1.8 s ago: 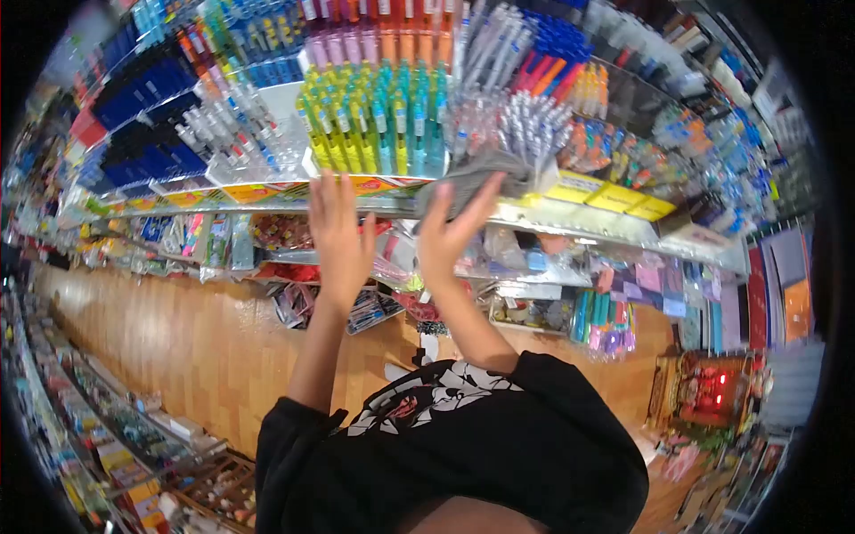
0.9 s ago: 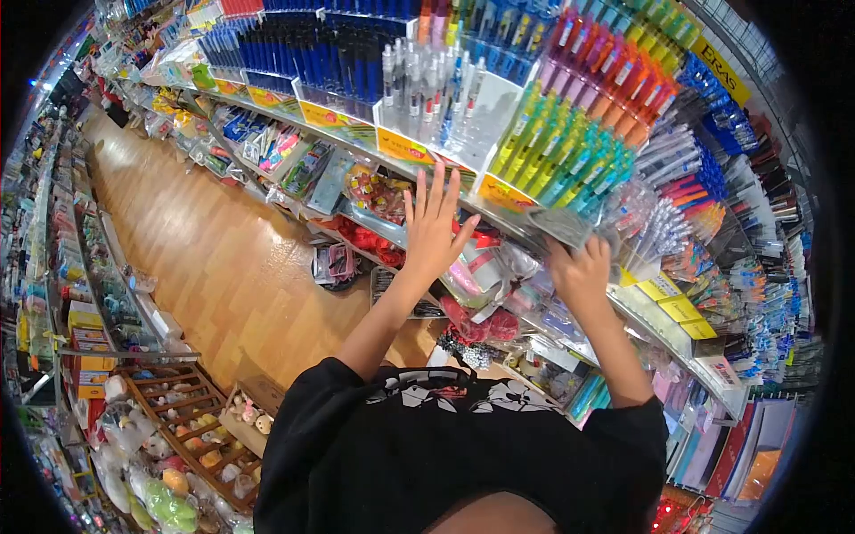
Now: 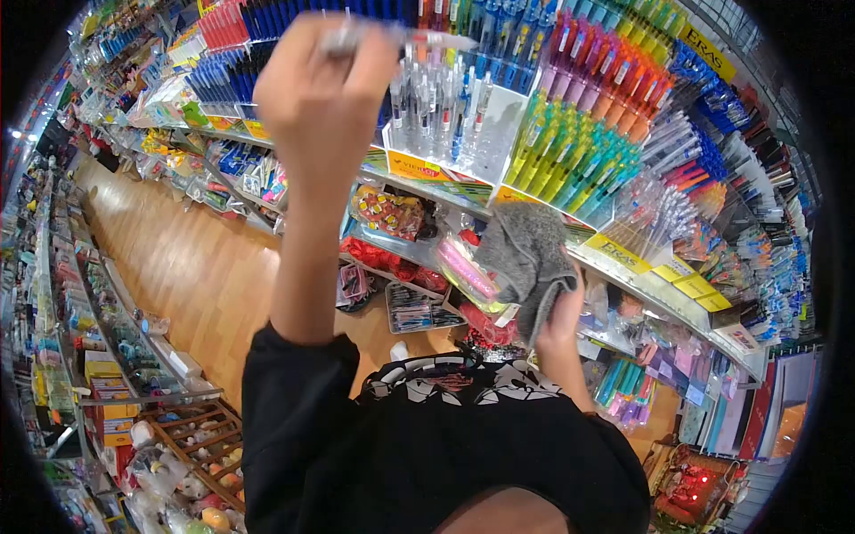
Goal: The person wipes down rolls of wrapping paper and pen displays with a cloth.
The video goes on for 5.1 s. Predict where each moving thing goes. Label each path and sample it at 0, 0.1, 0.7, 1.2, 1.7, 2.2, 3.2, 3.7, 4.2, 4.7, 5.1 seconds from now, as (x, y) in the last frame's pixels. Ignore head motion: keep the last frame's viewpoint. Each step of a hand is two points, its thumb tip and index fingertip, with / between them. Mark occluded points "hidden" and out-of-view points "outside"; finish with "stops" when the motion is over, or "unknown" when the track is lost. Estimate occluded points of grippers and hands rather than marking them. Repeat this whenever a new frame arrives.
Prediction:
gray cleaning cloth: (529, 258) (504, 247) (430, 242) (556, 254) (569, 292) (543, 286) (548, 295) (541, 290) (504, 275) (455, 269) (474, 281)
clear pen with white tip: (407, 36) (412, 156) (487, 218) (325, 168) (441, 101) hidden hidden hidden hidden hidden hidden
clear pen with red band: (482, 101) (482, 101) (482, 101) (482, 101) (482, 101) (482, 101) (507, 141) (506, 133) stops
clear pen with black band: hidden hidden hidden hidden hidden hidden hidden (430, 84) (461, 226) (463, 299) (458, 311)
left hand: (394, 50)/(396, 51) (424, 170)/(423, 169) (451, 278)/(451, 290) (324, 170)/(322, 160) (450, 82)/(428, 84) (467, 95)/(429, 101) (532, 126)/(502, 126) (442, 93)/(412, 86) (461, 220)/(451, 212) (459, 312)/(445, 315) (428, 328)/(417, 329)
right hand: (562, 251)/(542, 231) (539, 242)/(518, 222) (483, 210)/(465, 207) (602, 240)/(595, 232) (608, 281)/(603, 277) (576, 272)/(570, 266) (579, 282)/(572, 277) (566, 279)/(557, 276) (560, 260)/(506, 246) (512, 234)/(473, 238) (543, 243)/(504, 242)

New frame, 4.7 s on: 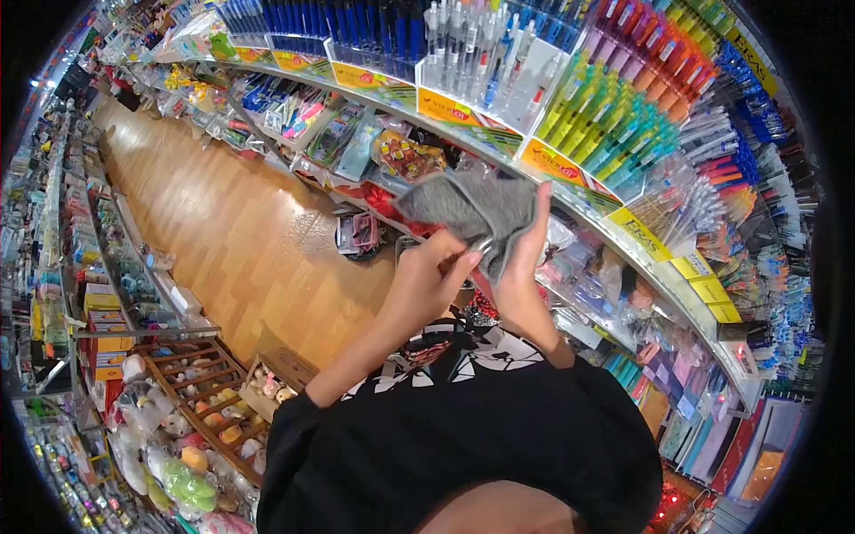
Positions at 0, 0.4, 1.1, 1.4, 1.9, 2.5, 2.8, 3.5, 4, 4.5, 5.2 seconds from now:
gray cleaning cloth: (474, 211) (492, 230) (571, 277) (577, 272) (562, 264) (561, 269) (561, 271) (565, 258) (514, 205) (561, 226) (638, 257)
clear pen with black band: (478, 247) (471, 259) outside (495, 27) (532, 35) (528, 74) stops
clear pen with red band: hidden hidden hidden hidden hidden hidden (541, 47) outside (495, 245) (546, 251) (590, 11)
left hand: (473, 258)/(458, 259) (438, 269)/(425, 269) outside outside (556, 4)/outside (550, 45)/(544, 40) (535, 44)/(530, 37) outside (478, 256)/(477, 248) (529, 277)/(524, 241) outside
right hand: (540, 184)/(498, 183) (569, 202)/(529, 194) (615, 271)/(597, 256) (620, 268)/(600, 255) (606, 253)/(584, 244) (603, 256)/(581, 247) (602, 260)/(579, 250) (613, 247)/(573, 226) (583, 188)/(536, 177) (628, 219)/(589, 194) (686, 268)/(668, 245)

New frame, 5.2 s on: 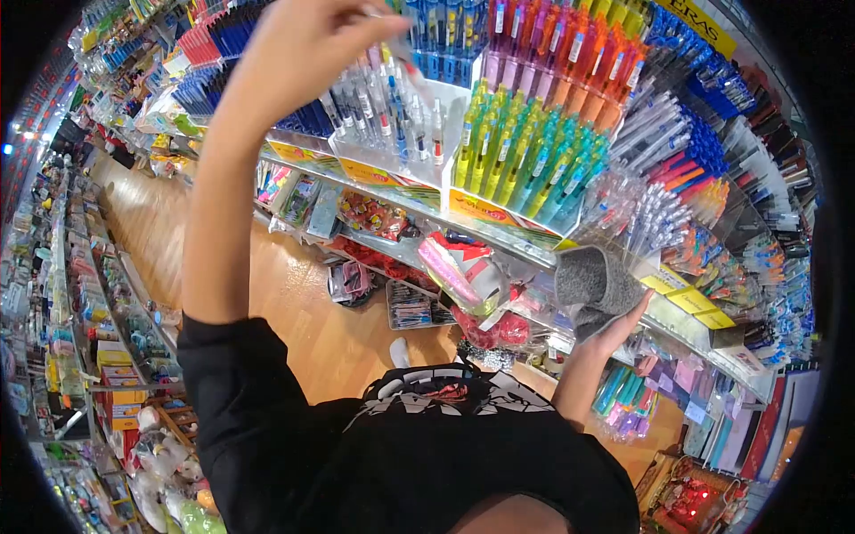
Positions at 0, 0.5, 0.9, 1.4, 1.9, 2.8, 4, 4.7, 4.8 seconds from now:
gray cleaning cloth: (594, 286) (593, 285) (594, 285) (593, 286) (584, 297) (345, 246) (450, 298) (490, 314) (488, 315)
clear pen with red band: (403, 60) (456, 91) (461, 98) (451, 126) (445, 120) hidden hidden hidden hidden
clear pen with red band: hidden hidden hidden hidden hidden (393, 223) (301, 63) (444, 55) (444, 73)
left hand: (393, 26)/(383, 21) (464, 53)/(439, 53) (471, 61)/(443, 61) (449, 91)/(423, 74) (407, 27)/(371, 27) (350, 293)/(339, 275) (265, 48)/(274, 49) (451, 21)/(426, 31) (454, 28)/(425, 40)
right hand: (650, 289)/(629, 266) (647, 281)/(626, 259) (646, 280)/(622, 261) (649, 280)/(624, 261) (638, 299)/(616, 280) (352, 244)/(375, 221) (462, 285)/(469, 271) (507, 298)/(513, 289) (505, 297)/(511, 289)

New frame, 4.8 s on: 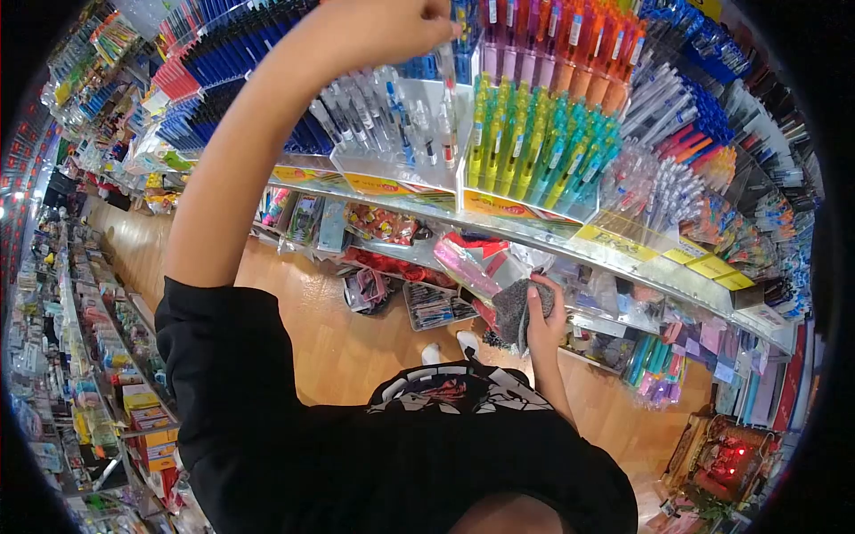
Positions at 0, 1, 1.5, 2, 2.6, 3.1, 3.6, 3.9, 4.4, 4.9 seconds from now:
gray cleaning cloth: (517, 310) (479, 316) (470, 324) (471, 317) (490, 289) (407, 269) (516, 271) (536, 301) (545, 302) (545, 297)
clear pen with black band: hidden hidden hidden (340, 87) (240, 65) (386, 294) (279, 151) (366, 60) (423, 67) (421, 105)
left hand: (451, 25)/(421, 41) (339, 99)/(335, 74) (328, 88)/(327, 74) (334, 78)/(311, 83) (175, 71)/(193, 61) (367, 306)/(371, 307) (217, 175)/(224, 166) (302, 2)/(310, 7) (416, 20)/(410, 26) (417, 73)/(409, 66)
right hand: (531, 290)/(535, 281) (496, 288)/(496, 281) (492, 291)/(491, 285) (503, 288)/(498, 281) (552, 274)/(511, 245) (451, 240)/(419, 235) (562, 245)/(545, 231) (582, 281)/(564, 269) (590, 286)/(575, 272) (590, 278)/(570, 269)

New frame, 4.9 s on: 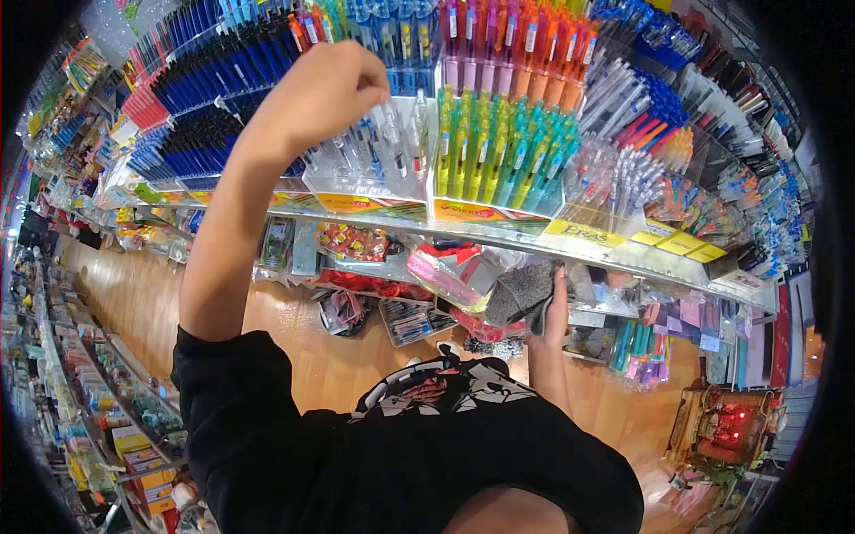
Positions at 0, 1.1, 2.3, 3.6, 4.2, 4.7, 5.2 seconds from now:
gray cleaning cloth: (522, 294) (499, 301) (579, 335) (513, 314) (401, 274) (531, 276) (540, 273)
blue patterned pen: (371, 150) hidden hidden (267, 98) (381, 305) (379, 45) hidden
left hand: (386, 90)/(377, 83) (361, 102)/(345, 95) (322, 99)/(313, 100) (197, 105)/(211, 103) (338, 327)/(339, 324) (347, 8)/(336, 10) (399, 29)/(384, 47)
right hand: (564, 269)/(544, 264) (537, 272)/(510, 269) (603, 311)/(584, 308) (564, 268)/(522, 265) (461, 231)/(418, 228) (600, 263)/(577, 239) (600, 254)/(567, 251)

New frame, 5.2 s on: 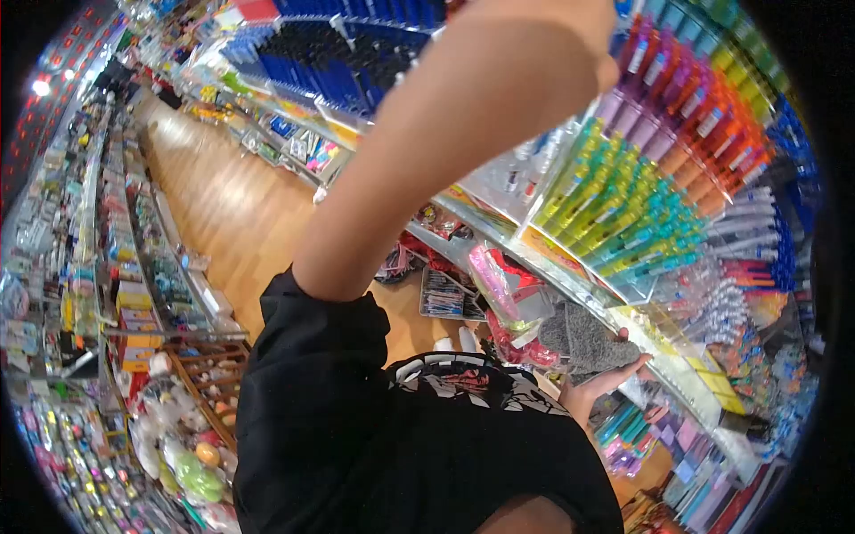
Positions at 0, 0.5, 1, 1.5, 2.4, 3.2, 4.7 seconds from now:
gray cleaning cloth: (588, 340) (588, 338) (589, 340) (589, 344) (563, 343) (526, 310) (402, 281)
left hand: (594, 43)/(565, 54) (583, 72)/(574, 63) (577, 91)/(559, 76) (572, 99)/(540, 100) (577, 98)/(571, 91) (466, 200)/(476, 172) (409, 295)/(416, 268)
right hand: (648, 355)/(623, 334) (652, 348)/(623, 331) (649, 350)/(618, 327) (647, 357)/(631, 323) (622, 357)/(609, 322) (564, 357)/(553, 294) (392, 293)/(414, 244)

